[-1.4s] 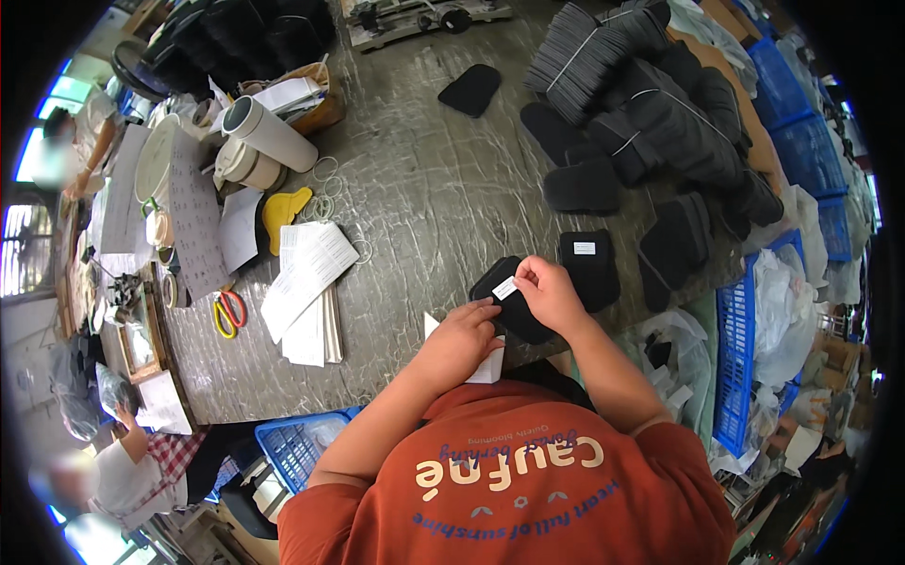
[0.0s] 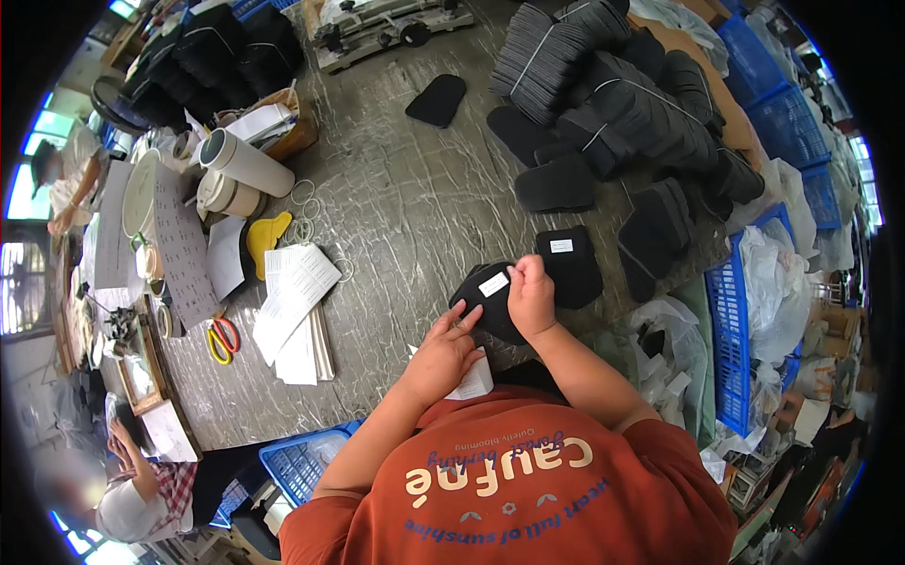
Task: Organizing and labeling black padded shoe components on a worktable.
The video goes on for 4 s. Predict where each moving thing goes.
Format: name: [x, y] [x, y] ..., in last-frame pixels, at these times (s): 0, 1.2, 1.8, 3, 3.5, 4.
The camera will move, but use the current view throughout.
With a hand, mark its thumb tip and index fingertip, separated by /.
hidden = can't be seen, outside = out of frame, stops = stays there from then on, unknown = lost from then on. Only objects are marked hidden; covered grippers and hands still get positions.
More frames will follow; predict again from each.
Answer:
white label backing sheet: [467, 376] [456, 344] [416, 349] [429, 364] [473, 348] [464, 373]
black padded shoe piece: [498, 302] [568, 267] [568, 267] [568, 267] hidden hidden
black padded shoe piece: hidden [481, 298] [481, 298] [501, 304] [563, 266] [563, 266]
small white label: [493, 284] [559, 249] [559, 249] [559, 249] hidden hidden
small white label: hidden hidden [485, 296] [491, 288] [550, 249] [550, 249]
left hand: [477, 357]/[467, 351] [446, 323]/[439, 329] [472, 351]/[470, 344] [472, 355]/[467, 347] [463, 328]/[460, 325] [473, 352]/[468, 342]
right hand: [508, 270]/[516, 270] [477, 331]/[483, 319] [491, 288]/[494, 285] [503, 273]/[513, 268] [492, 332]/[497, 323] [490, 291]/[494, 290]

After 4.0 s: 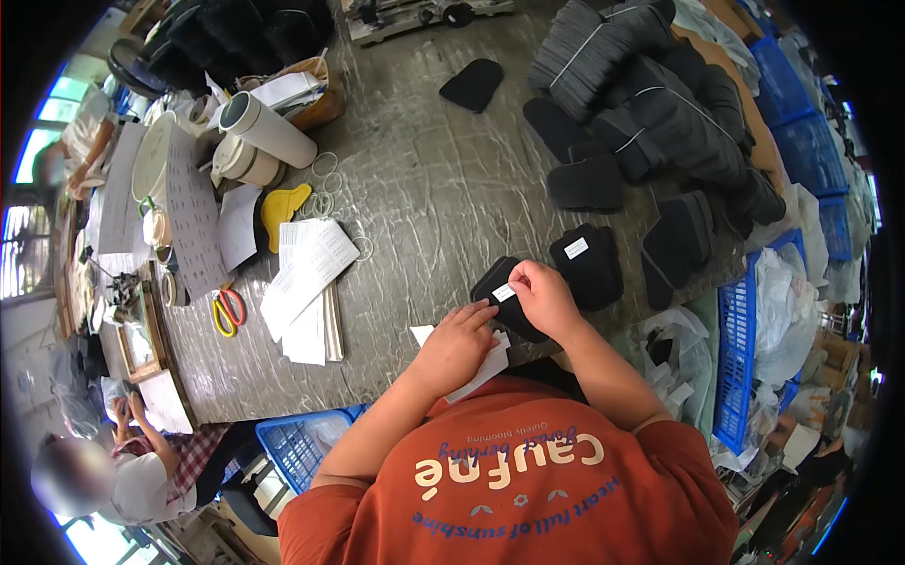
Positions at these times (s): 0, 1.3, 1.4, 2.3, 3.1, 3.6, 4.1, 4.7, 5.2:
white label backing sheet: [478, 364] [481, 355] [483, 353] [431, 341] [428, 337] [441, 354] [488, 350] [482, 375] [485, 372]
black padded shoe piece: [512, 301] [544, 289] [582, 271] [591, 265] [591, 265] [591, 265] hidden hidden hidden
black padded shoe piece: hidden [509, 300] [509, 300] [509, 300] [509, 300] [529, 295] [582, 264] stops
small white label: [503, 292] [544, 266] [575, 253] [576, 246] [576, 246] [576, 246] hidden hidden hidden
small white label: hidden hidden hidden [503, 290] [503, 287] [521, 273] [572, 246] stops
small white label: hidden hidden hidden hidden hidden hidden [496, 312] [508, 293] [502, 290]
left hand: [489, 344]/[485, 334] [479, 339]/[480, 333] [483, 333]/[482, 328] [490, 340]/[484, 333] [486, 340]/[485, 333] [473, 346]/[476, 343] [487, 321]/[480, 322] [494, 344]/[481, 338] [497, 344]/[487, 333]
right hand: [511, 284]/[515, 283] [557, 252]/[567, 249] [582, 243]/[592, 239] [511, 283]/[516, 281] [515, 273]/[524, 265] [540, 261]/[550, 259] [504, 316]/[509, 308] [518, 284]/[523, 283] [509, 283]/[513, 281]

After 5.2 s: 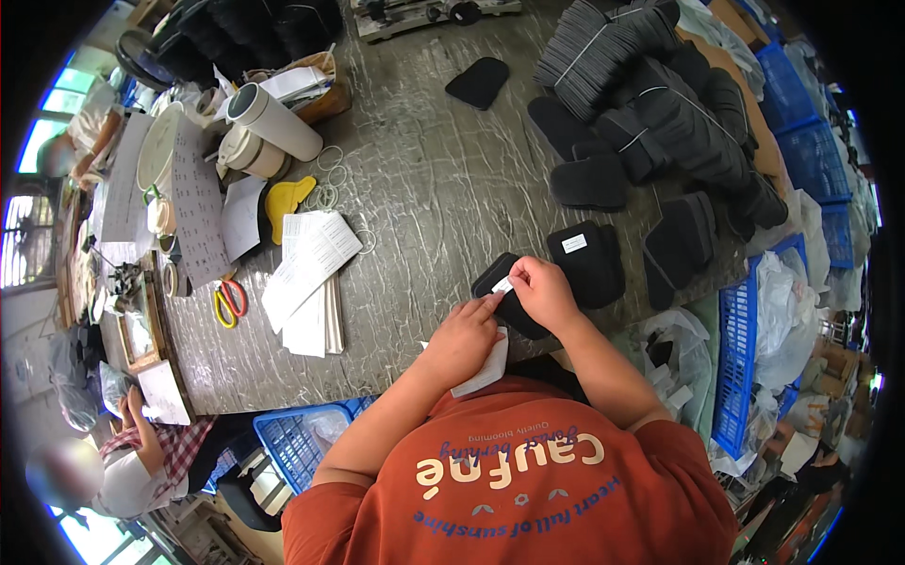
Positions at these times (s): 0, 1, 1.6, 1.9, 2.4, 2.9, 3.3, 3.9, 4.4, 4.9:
white label backing sheet: [485, 367] [484, 354] [474, 333] [469, 325] [473, 348] [456, 346] [457, 341] [442, 356] [403, 353] [403, 355]
black padded shoe piece: [513, 297] [504, 297] [587, 251] stops
black padded shoe piece: hidden hidden [511, 276] [511, 276] [512, 288] [493, 297] [482, 298] stops
small white label: [503, 285] [498, 288] [583, 231] stops
small white label: hidden hidden hidden hidden hidden hidden hidden [467, 339] [491, 305] [489, 302]
left hand: [498, 340]/[488, 329] [482, 328]/[473, 326] [465, 287]/[458, 300] [464, 314]/[463, 308] [481, 335]/[479, 328] [446, 332]/[449, 333] [441, 329]/[441, 333] [435, 332]/[425, 342] [484, 360]/[474, 352] [483, 356]/[477, 347]
right hand: [510, 279]/[515, 278] [511, 268]/[517, 263] [507, 312]/[525, 274] [483, 332]/[491, 307] [555, 290]/[554, 264] [498, 327]/[508, 292] [476, 342]/[480, 313] [481, 336]/[487, 334] [500, 298]/[502, 299] [499, 297]/[502, 296]

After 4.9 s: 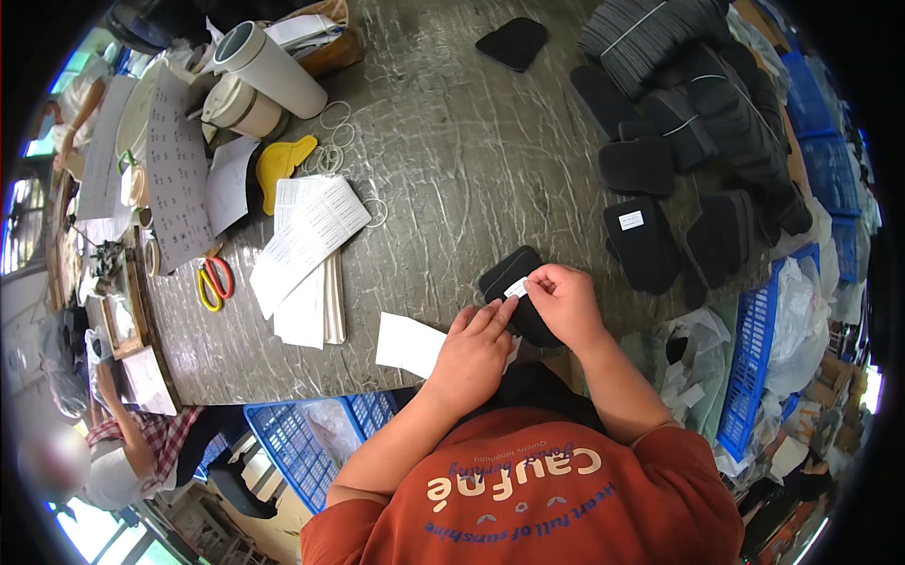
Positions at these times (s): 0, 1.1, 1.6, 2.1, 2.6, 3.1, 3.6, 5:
white label backing sheet: [416, 346] [482, 345] [451, 350] [414, 353] [412, 343] [412, 364] [486, 352] [413, 348]
black padded shoe piece: [520, 295] [640, 258] [648, 245] stops
black padded shoe piece: hidden [522, 297] [522, 297] [522, 297] [522, 297] [537, 291] [598, 241] [598, 241]
small white label: [516, 288] [627, 239] [633, 232] stops
small white label: hidden hidden [520, 295] [510, 289] [513, 284] [530, 269] [589, 229] [589, 229]
left hand: [507, 350]/[501, 339] [489, 321]/[483, 324] [484, 329]/[478, 327] [501, 343]/[493, 337] [501, 344]/[494, 337] [493, 352]/[488, 347] [486, 325]/[481, 325] [497, 340]/[490, 339]
right hand: [528, 284]/[531, 283] [638, 234]/[647, 234] [526, 294]/[533, 291] [520, 282]/[524, 281] [520, 279]/[533, 259] [547, 255]/[560, 254] [515, 326]/[523, 317] [522, 275]/[533, 256]

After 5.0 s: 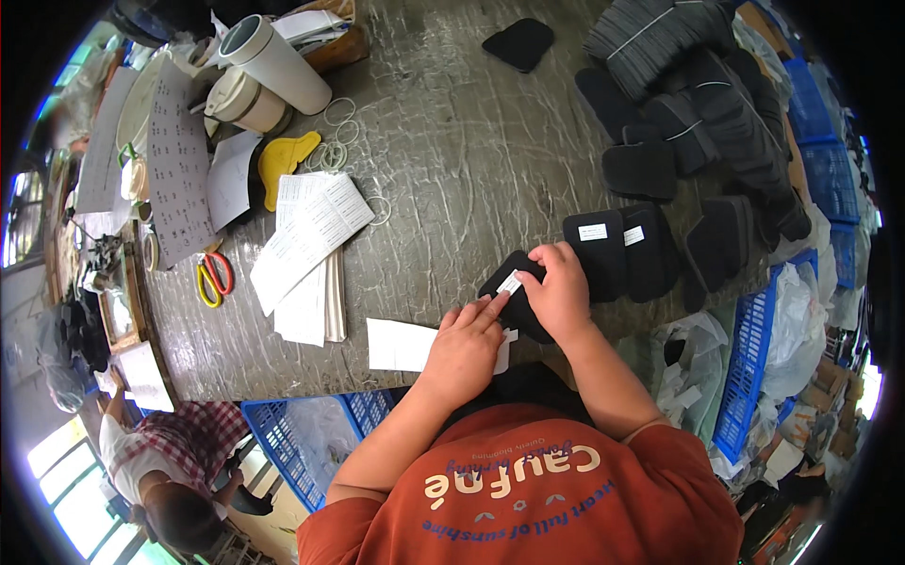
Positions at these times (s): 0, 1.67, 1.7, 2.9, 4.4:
white label backing sheet: [413, 347] [415, 369] [416, 369] [418, 367] [479, 341]
black padded shoe piece: [518, 297] [587, 279] [599, 272] [618, 251] hidden
small white label: [511, 284] [585, 262] [602, 253] [615, 228] hidden
small white label: hidden hidden hidden [506, 288] [606, 218]
left hand: [497, 340]/[490, 339] [491, 347]/[483, 346] [491, 345]/[484, 343] [502, 345]/[494, 338] [475, 308]/[468, 313]
right hand: [522, 275]/[534, 257] [603, 251]/[611, 259] [615, 246]/[623, 253] [515, 280]/[518, 278] [500, 341]/[505, 313]

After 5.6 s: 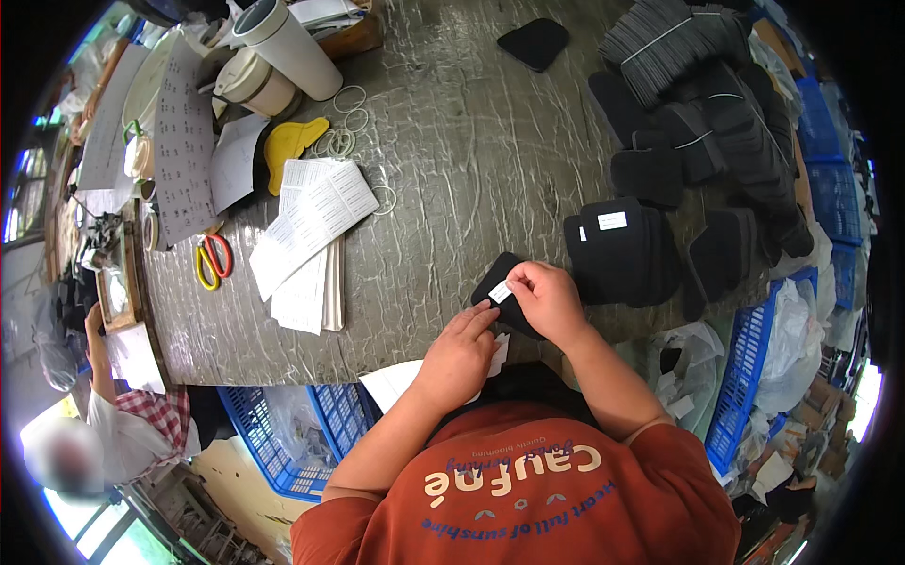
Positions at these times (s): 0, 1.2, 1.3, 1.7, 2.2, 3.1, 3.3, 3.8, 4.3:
white label backing sheet: [410, 379] [404, 379] [403, 379] [482, 350] [447, 370] [421, 380] [421, 380] [463, 372] [485, 356]
black padded shoe piece: [509, 297] [530, 295] [554, 286] [613, 259] [613, 259] [613, 259] [613, 259] [613, 259] hidden
black padded shoe piece: hidden [505, 295] [505, 295] [505, 295] [505, 295] [505, 295] [505, 295] [527, 298] [615, 258]
small white label: [501, 291] [530, 279] [556, 273] [603, 243] [603, 243] [603, 243] [603, 243] [603, 243] hidden
small white label: hidden hidden hidden hidden [504, 287] [501, 283] [499, 283] [526, 278] [604, 244]
left hand: [494, 348]/[487, 341] [486, 345]/[478, 345] [485, 344]/[476, 344] [483, 326]/[479, 330] [493, 346]/[483, 345] [492, 343]/[486, 335] [490, 342]/[484, 337] [483, 344]/[475, 344] [481, 329]/[478, 329]
right hand: [510, 284]/[513, 283] [542, 262]/[554, 263] [574, 254]/[585, 257] [537, 309]/[543, 297] [515, 277]/[520, 276] [506, 276]/[517, 254] [506, 274]/[517, 252] [540, 259]/[551, 264] [547, 297]/[552, 288]

